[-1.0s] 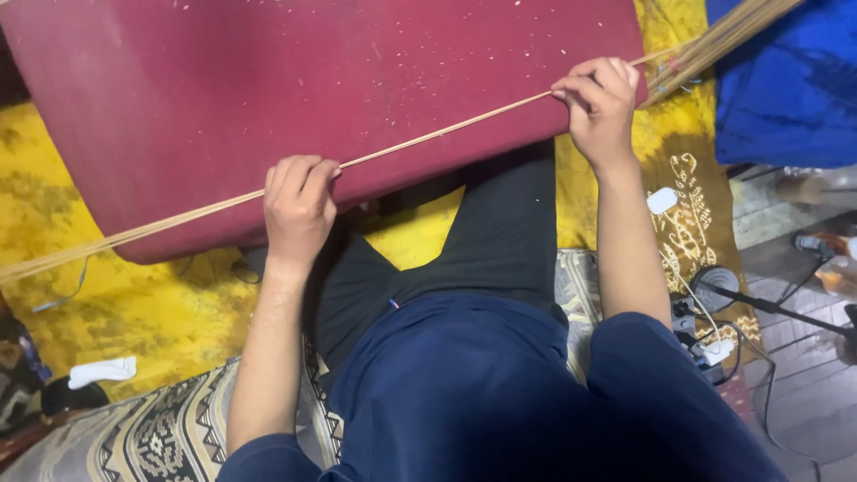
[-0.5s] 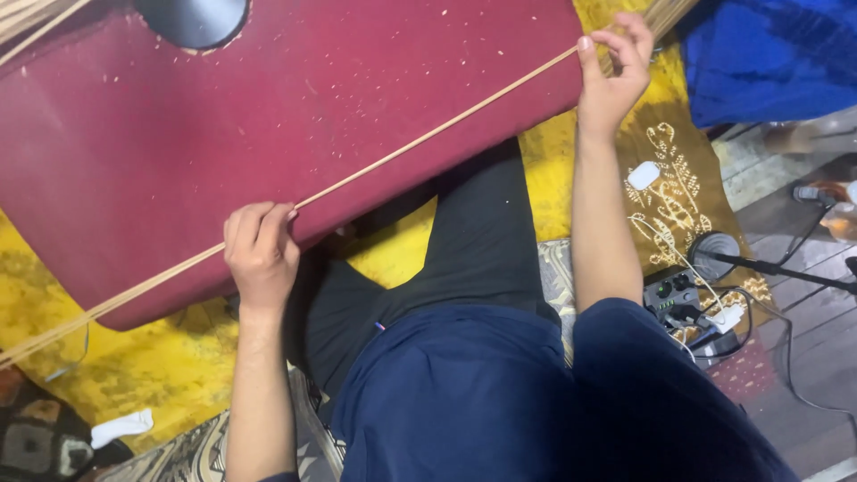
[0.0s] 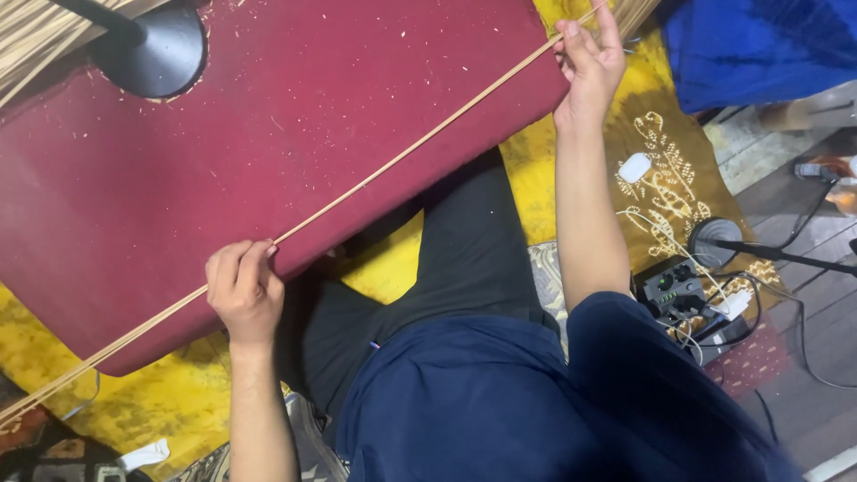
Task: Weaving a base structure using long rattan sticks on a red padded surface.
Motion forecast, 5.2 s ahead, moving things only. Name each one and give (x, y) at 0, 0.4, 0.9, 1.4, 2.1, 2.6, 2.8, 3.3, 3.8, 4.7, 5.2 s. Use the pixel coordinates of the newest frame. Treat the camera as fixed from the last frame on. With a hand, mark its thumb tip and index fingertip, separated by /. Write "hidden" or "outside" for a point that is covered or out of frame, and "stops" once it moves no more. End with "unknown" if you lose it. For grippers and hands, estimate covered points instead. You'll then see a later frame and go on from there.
small bunch of long rattan sticks: (270, 244) (269, 245) (267, 241) (267, 236) (276, 222) (272, 236) (256, 242) stops
left hand: (263, 255)/(267, 243) (264, 253)/(266, 244) (258, 249)/(259, 241) (255, 250)/(253, 241) (253, 235)/(256, 233) (235, 236)/(234, 226) (106, 131)/(111, 124) (44, 66)/outside (13, 64)/outside (97, 79)/(98, 77) (118, 84)/(119, 82)
right hand: (568, 28)/outside (569, 24)/outside (562, 23)/(590, 15) (504, 52)/(499, 40) (370, 150)/(366, 156) (364, 166)/(360, 161) (263, 106)/(255, 99) outside outside outside outside

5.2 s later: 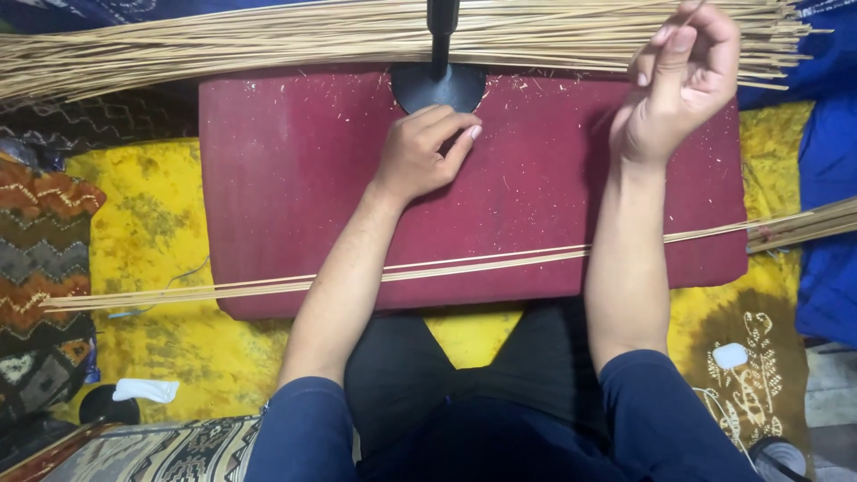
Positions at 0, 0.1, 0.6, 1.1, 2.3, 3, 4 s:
single long rattan stick: (694, 9) (688, 13) (603, 43) (700, 79) (629, 66) (632, 97) (629, 105)
left hand: (472, 127)/(476, 127) (475, 129)/(479, 129) (514, 185)/(519, 175) (435, 107)/(444, 103) (437, 101)/(435, 108) (377, 81)/(383, 62) (439, 111)/(439, 119)
right hand: (686, 26)/(686, 11) (671, 29)/(690, 1) (556, 122)/(580, 71) (530, 115)/(544, 101) (575, 71)/(562, 102) (520, 88)/(506, 90) (496, 97)/(488, 102)

